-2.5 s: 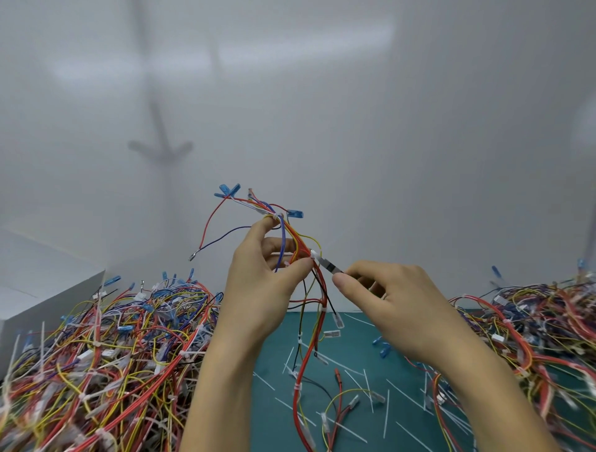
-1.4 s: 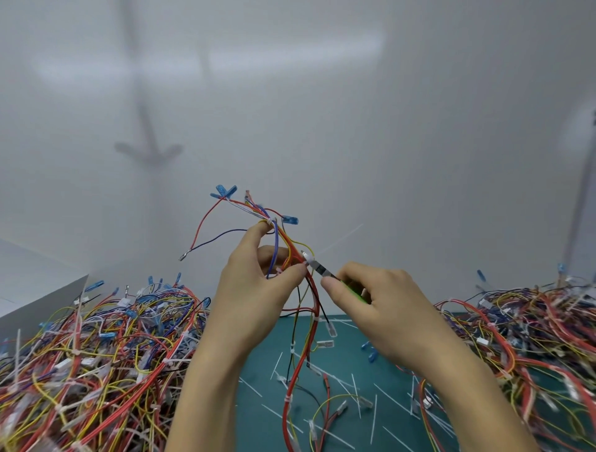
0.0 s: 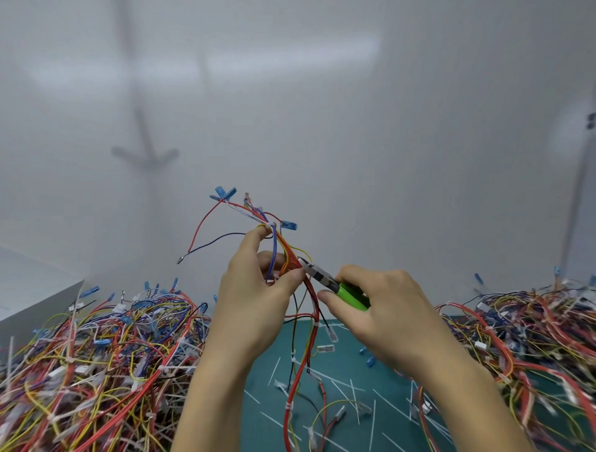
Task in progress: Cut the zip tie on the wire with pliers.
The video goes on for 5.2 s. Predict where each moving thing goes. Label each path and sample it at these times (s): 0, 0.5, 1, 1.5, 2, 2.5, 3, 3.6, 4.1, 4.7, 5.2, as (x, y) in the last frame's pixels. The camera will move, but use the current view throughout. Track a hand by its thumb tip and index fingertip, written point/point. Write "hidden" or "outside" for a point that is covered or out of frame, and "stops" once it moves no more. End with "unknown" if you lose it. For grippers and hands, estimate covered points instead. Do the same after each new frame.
multicolored wire harness: (296, 266) (299, 262) (301, 260) (303, 257) (304, 258) (297, 256) (312, 274) (345, 275) (345, 294) (332, 294) (293, 311)
green-handled cutting pliers: (343, 292) (345, 291) (347, 290) (347, 288) (347, 288) (344, 305) (348, 283) (380, 265) (379, 266) (367, 270) (390, 268)
left hand: (307, 264)/(282, 222) (310, 263)/(288, 221) (311, 262)/(293, 219) (309, 262)/(295, 218) (309, 262)/(295, 220) (305, 257)/(281, 216) (312, 271)/(285, 228) (268, 230)/(274, 231) (355, 308)/(352, 304) (341, 308)/(338, 304) (298, 287)/(303, 287)
right hand: (320, 292)/(340, 300) (323, 290)/(347, 306) (321, 287)/(351, 309) (322, 285)/(354, 309) (321, 283)/(351, 311) (317, 278)/(330, 316) (316, 291)/(318, 289) (348, 265)/(347, 262) (351, 263)/(347, 265) (331, 283)/(332, 268) (366, 264)/(361, 264)

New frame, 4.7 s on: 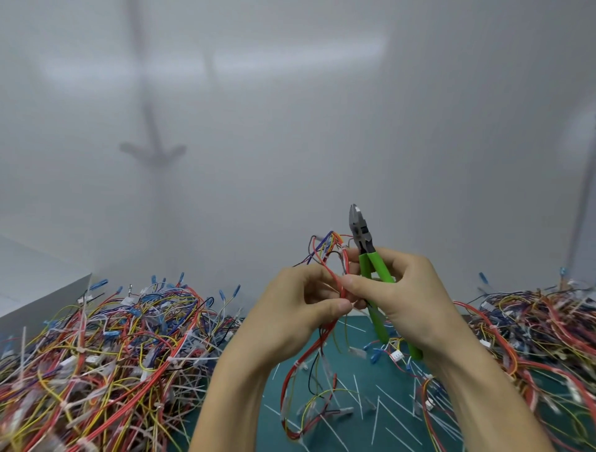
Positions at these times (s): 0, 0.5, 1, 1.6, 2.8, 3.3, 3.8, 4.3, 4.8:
multicolored wire harness: (339, 289) (300, 305) (295, 304) (299, 301) (311, 297) (310, 295) (305, 292) stops
green-handled cutting pliers: (373, 266) (396, 265) (343, 293) (360, 301) (341, 285) (345, 289) (343, 294) (355, 282) (368, 278)
left hand: (347, 304)/(344, 299) (305, 282)/(309, 282) (290, 266)/(291, 255) (294, 263)/(295, 252) (308, 259)/(317, 254) (309, 260)/(318, 251) (306, 258)/(317, 246) (297, 255)/(304, 248) (291, 257)/(292, 244)
right hand: (338, 278)/(340, 263) (372, 261)/(368, 261) (324, 285)/(331, 315) (334, 295)/(353, 323) (330, 275)/(333, 310) (330, 275)/(340, 314) (327, 281)/(338, 321) (339, 267)/(346, 306) (333, 295)/(350, 295)

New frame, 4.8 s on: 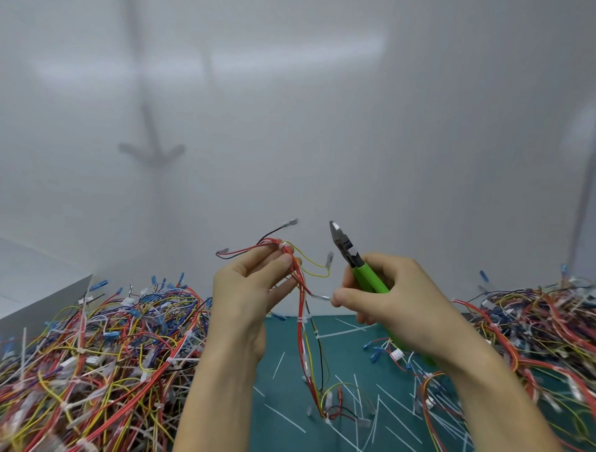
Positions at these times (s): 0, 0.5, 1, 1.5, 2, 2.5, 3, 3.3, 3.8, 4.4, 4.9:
multicolored wire harness: (302, 294) (312, 297) (342, 308) (314, 313) (308, 308) (306, 308) (304, 307) (305, 309) (300, 310) stops
green-handled cutting pliers: (367, 277) (339, 278) (372, 263) (371, 263) (349, 311) stops
left hand: (289, 257)/(290, 244) (308, 265)/(316, 249) (344, 305)/(343, 312) (307, 282)/(312, 278) (303, 273)/(312, 264) (301, 274)/(312, 266) (300, 274)/(308, 264) (303, 274)/(311, 265) (301, 276)/(311, 269) (302, 271)/(313, 262) (301, 270)/(312, 260)
right hand: (332, 294)/(348, 294) (310, 288)/(324, 288) (331, 272)/(350, 273) (342, 249)/(347, 278) (323, 278)/(326, 323) (323, 278)/(328, 324) (322, 276)/(326, 320) (323, 276)/(328, 322) (323, 279)/(335, 325) (324, 276)/(338, 323) (327, 273)/(336, 318)

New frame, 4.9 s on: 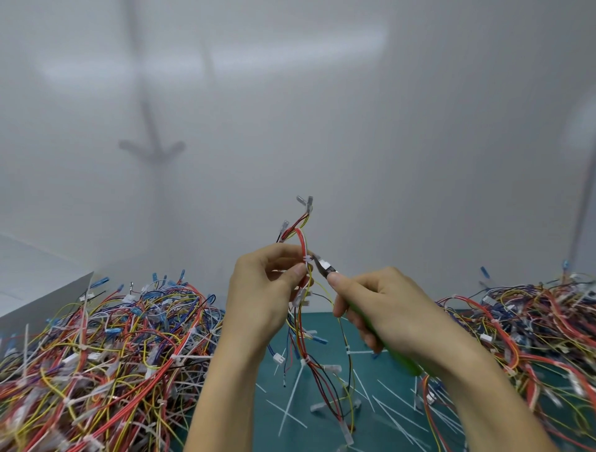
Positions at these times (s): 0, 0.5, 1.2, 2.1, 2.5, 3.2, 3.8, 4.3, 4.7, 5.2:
multicolored wire harness: (297, 304) (300, 302) (296, 322) (302, 326) (297, 326) (289, 331) (286, 334) stops
green-handled cutting pliers: (348, 304) (353, 312) (371, 276) (349, 276) (347, 290) (353, 311) (357, 300) (358, 298) stops
left hand: (301, 266)/(313, 256) (303, 263)/(316, 255) (307, 291)/(310, 271) (327, 293)/(307, 281) (319, 290)/(304, 277) (319, 280)/(295, 277) (315, 279)/(295, 274) (317, 281)/(299, 278) (314, 279)/(299, 275) (312, 272)/(298, 273)
right hand: (328, 269)/(338, 314) (328, 335)/(350, 328) (349, 287)/(348, 284) (323, 275)/(336, 269) (315, 279)/(333, 302) (329, 287)/(344, 320) (330, 289)/(350, 315) (330, 287)/(352, 312) stops

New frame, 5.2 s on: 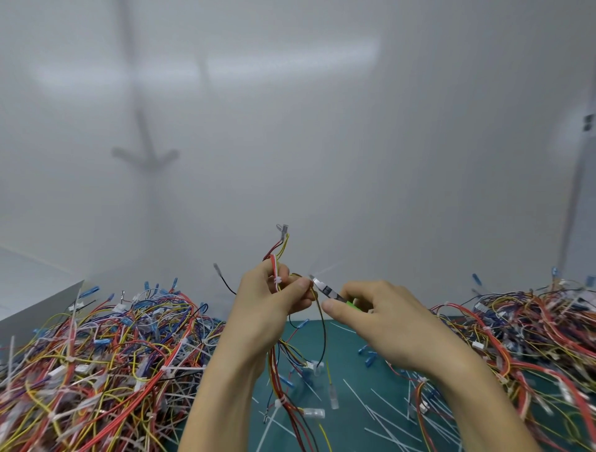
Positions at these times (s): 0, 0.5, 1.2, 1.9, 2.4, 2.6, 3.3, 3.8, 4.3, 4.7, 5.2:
multicolored wire harness: (277, 347) (276, 348) (273, 350) (273, 350) (274, 347) (274, 348) (275, 348) (292, 344) (308, 333) (335, 317) (325, 303)
green-handled cutting pliers: (349, 304) (349, 305) (348, 307) (346, 305) (346, 304) (347, 304) (347, 296) (338, 301) (354, 280) (392, 273) (386, 274)
left hand: (304, 281)/(290, 282) (303, 283)/(290, 282) (303, 288)/(289, 285) (303, 287)/(287, 286) (297, 279)/(285, 282) (300, 281)/(287, 283) (304, 279)/(288, 281) (291, 240)/(322, 259) (326, 255)/(356, 301) (326, 316)/(343, 319) (314, 281)/(324, 289)
right hand: (322, 296)/(347, 319) (320, 295)/(344, 321) (321, 303)/(340, 325) (317, 298)/(343, 323) (317, 296)/(346, 322) (319, 297)/(350, 322) (319, 286)/(337, 316) (302, 303)/(323, 313) (321, 271)/(325, 287) (368, 261)/(370, 285) (360, 258)/(360, 283)

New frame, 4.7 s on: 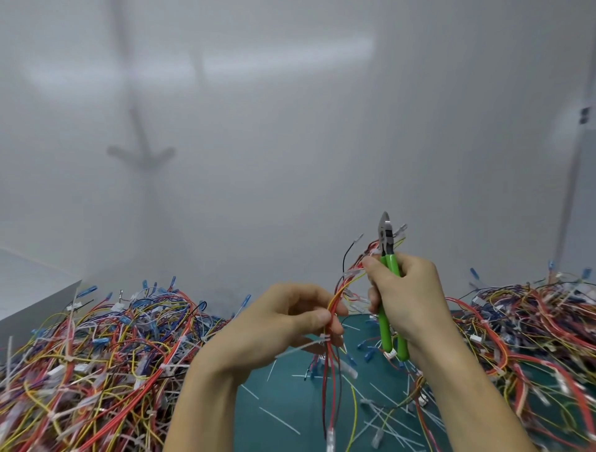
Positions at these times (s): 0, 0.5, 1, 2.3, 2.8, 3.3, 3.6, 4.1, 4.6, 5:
multicolored wire harness: (333, 312) (324, 299) (309, 279) (300, 284) (303, 284) (303, 287) (303, 290) (301, 294) (300, 294) (292, 296)
green-handled cutting pliers: (390, 267) (384, 269) (358, 267) (345, 288) (342, 287) (342, 291) (343, 293) (344, 298) (343, 298) (343, 304)
left hand: (324, 312)/(341, 314) (313, 277)/(323, 284) (291, 261)/(306, 246) (299, 261)/(296, 252) (303, 260)/(298, 252) (305, 265)/(301, 259) (304, 269)/(298, 263) (302, 274)/(299, 267) (301, 275)/(298, 268) (294, 272)/(291, 261)
right hand: (366, 256)/(368, 281) (358, 254)/(358, 278) (322, 253)/(336, 278) (317, 280)/(353, 308) (317, 276)/(342, 312) (319, 282)/(348, 313) (319, 286)/(346, 317) (316, 290)/(330, 330) (318, 290)/(330, 329) (308, 307)/(330, 325)

